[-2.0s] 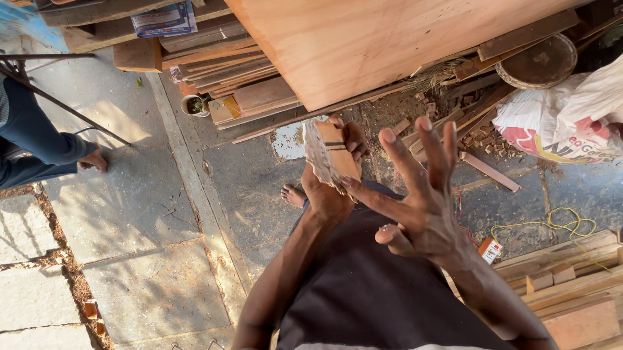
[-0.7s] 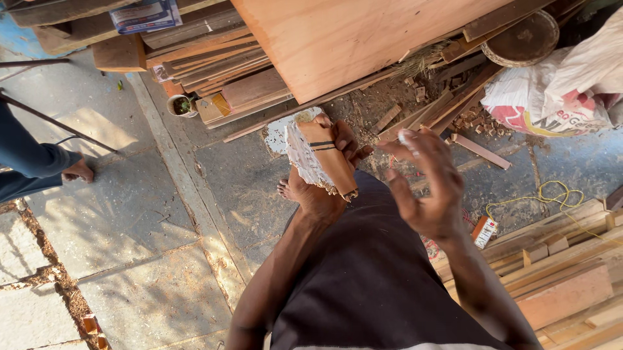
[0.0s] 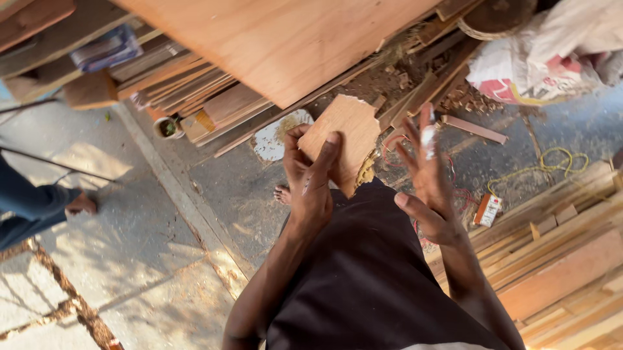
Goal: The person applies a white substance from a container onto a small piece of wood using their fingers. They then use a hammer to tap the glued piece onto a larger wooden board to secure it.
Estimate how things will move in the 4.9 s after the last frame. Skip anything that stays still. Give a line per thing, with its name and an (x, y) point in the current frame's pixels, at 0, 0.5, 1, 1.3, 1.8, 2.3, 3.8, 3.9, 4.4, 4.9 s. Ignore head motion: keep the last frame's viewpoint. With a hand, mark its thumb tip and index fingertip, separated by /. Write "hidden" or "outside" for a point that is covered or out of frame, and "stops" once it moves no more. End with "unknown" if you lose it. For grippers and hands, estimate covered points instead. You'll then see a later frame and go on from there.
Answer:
small broken piece of wood: (343, 139) (390, 124) (452, 157) (557, 191) outside outside outside outside outside outside
left hand: (327, 137)/(315, 131) (384, 130)/(359, 133) (452, 165)/(429, 153) (561, 194)/(533, 182) outside outside outside outside outside outside
right hand: (397, 198)/(433, 126) (459, 188)/(434, 129) (458, 216)/(479, 182) (549, 254)/(560, 229) outside outside outside outside outside outside

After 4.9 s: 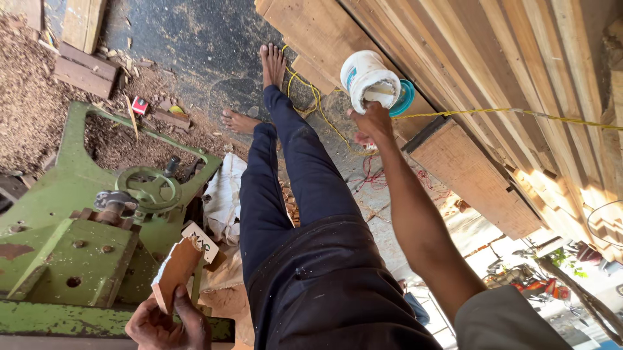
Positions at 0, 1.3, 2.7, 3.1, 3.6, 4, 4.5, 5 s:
small broken piece of wood: (177, 272) (165, 272) hidden outside outside outside outside outside
right hand: (349, 111)/(357, 112) (371, 111)/(369, 99) unknown

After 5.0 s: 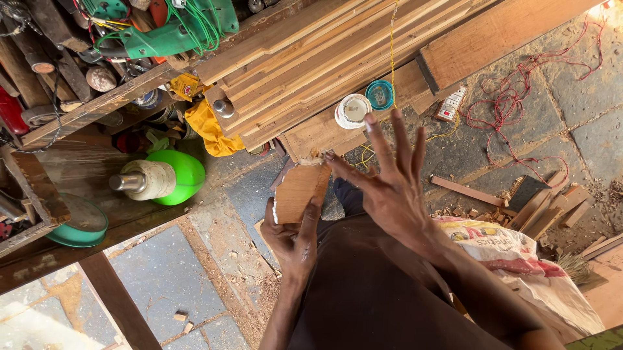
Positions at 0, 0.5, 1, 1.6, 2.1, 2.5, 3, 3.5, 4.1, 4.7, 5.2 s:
small broken piece of wood: (302, 191) (297, 187) (291, 191) (300, 186) (275, 211) (278, 214) (275, 229) (276, 235) (280, 226) (287, 205) (286, 233)
left hand: (314, 203)/(306, 200) (302, 198)/(285, 178) (301, 198)/(282, 184) (304, 188)/(292, 187) (279, 206)/(267, 214) (285, 208)/(274, 216) (281, 223)/(266, 231) (283, 229)/(266, 237) (287, 222)/(275, 230) (293, 208)/(285, 204) (295, 235)/(284, 227)
right hand: (371, 156)/(326, 156) (376, 198)/(362, 161) (360, 191)/(333, 173) (354, 187)/(324, 171) (366, 132)/(361, 115) (352, 134)/(361, 134) (377, 113)/(364, 103) (377, 122)/(371, 114) (366, 129)/(368, 109) (355, 165)/(333, 158) (331, 208)/(311, 201)

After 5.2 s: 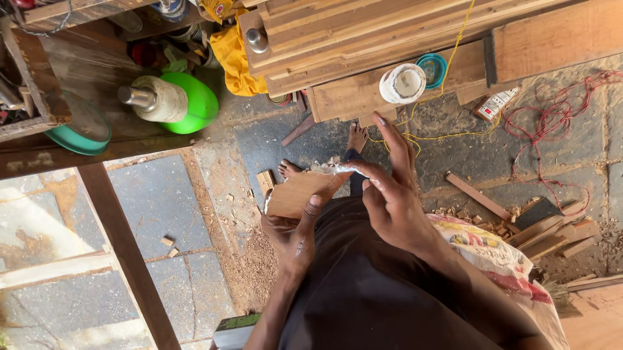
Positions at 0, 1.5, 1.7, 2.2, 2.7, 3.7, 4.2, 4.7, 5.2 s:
small broken piece of wood: (305, 192) (308, 187) (303, 181) (343, 200) (332, 190) (337, 204) (347, 225) (360, 226) (335, 201)
left hand: (314, 198)/(303, 186) (314, 198)/(299, 181) (309, 193)/(298, 179) (348, 206)/(329, 226) (342, 194)/(327, 210) (348, 206)/(327, 223) (343, 223)/(326, 232) (367, 221)/(348, 222) (347, 207)/(339, 196)
right hand: (365, 180)/(346, 166) (386, 186)/(370, 187) (395, 178)/(384, 168) (380, 163)/(396, 111) (377, 194)/(370, 141) (385, 218)/(390, 158) (423, 207)/(416, 166) (408, 209)/(396, 179) (416, 194)/(413, 172)

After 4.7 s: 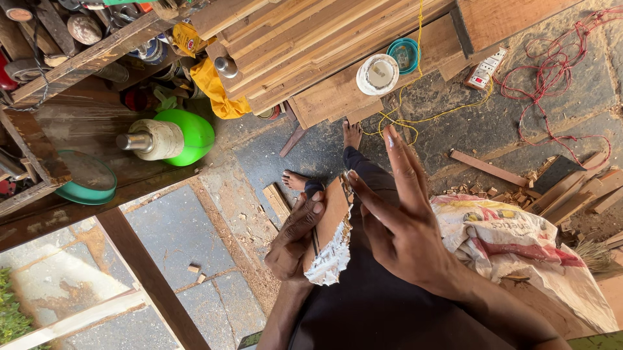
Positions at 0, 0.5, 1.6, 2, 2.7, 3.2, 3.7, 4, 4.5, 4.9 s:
small broken piece of wood: (329, 231) (311, 210) (314, 196) (331, 199) (321, 197) (325, 198) (325, 195) (323, 199) (324, 203) (314, 200)
left hand: (334, 225)/(317, 230) (323, 213)/(314, 204) (310, 209)/(323, 188) (323, 210)/(336, 185) (312, 207)/(328, 191) (314, 209)/(330, 185) (316, 208)/(328, 181) (319, 213)/(319, 178) (321, 220)/(313, 177) (313, 214)/(303, 175)
right hand: (370, 207)/(347, 182) (376, 190)/(361, 172) (377, 191)/(340, 212) (408, 238)/(332, 191) (412, 207)/(336, 210) (411, 192)/(331, 201) (428, 201)/(345, 221) (448, 235)/(351, 226) (462, 259)/(367, 223) (393, 307)/(355, 212)

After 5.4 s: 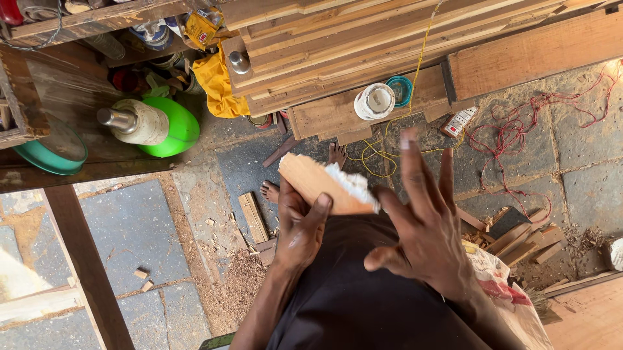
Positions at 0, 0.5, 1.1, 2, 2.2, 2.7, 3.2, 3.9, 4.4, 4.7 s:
small broken piece of wood: (327, 186) (286, 201) (315, 200) (330, 157) (331, 131) (328, 108) (321, 124) (333, 137) (341, 140) (330, 136)
left hand: (328, 197)/(305, 160) (298, 175)/(315, 191) (294, 164)/(320, 155) (302, 129)/(317, 131) (305, 114)/(311, 123) (302, 96)/(304, 107) (299, 83)/(325, 105) (310, 96)/(339, 114) (316, 98)/(345, 103) (317, 96)/(333, 112)
right hand: (374, 260)/(381, 189) (375, 222)/(363, 171) (335, 247)/(311, 187) (363, 163)/(346, 134) (404, 114)/(379, 89) (384, 116)/(357, 106) (438, 72)/(361, 80) (391, 116)/(333, 101) (426, 97)/(350, 122) (396, 117)/(346, 65)

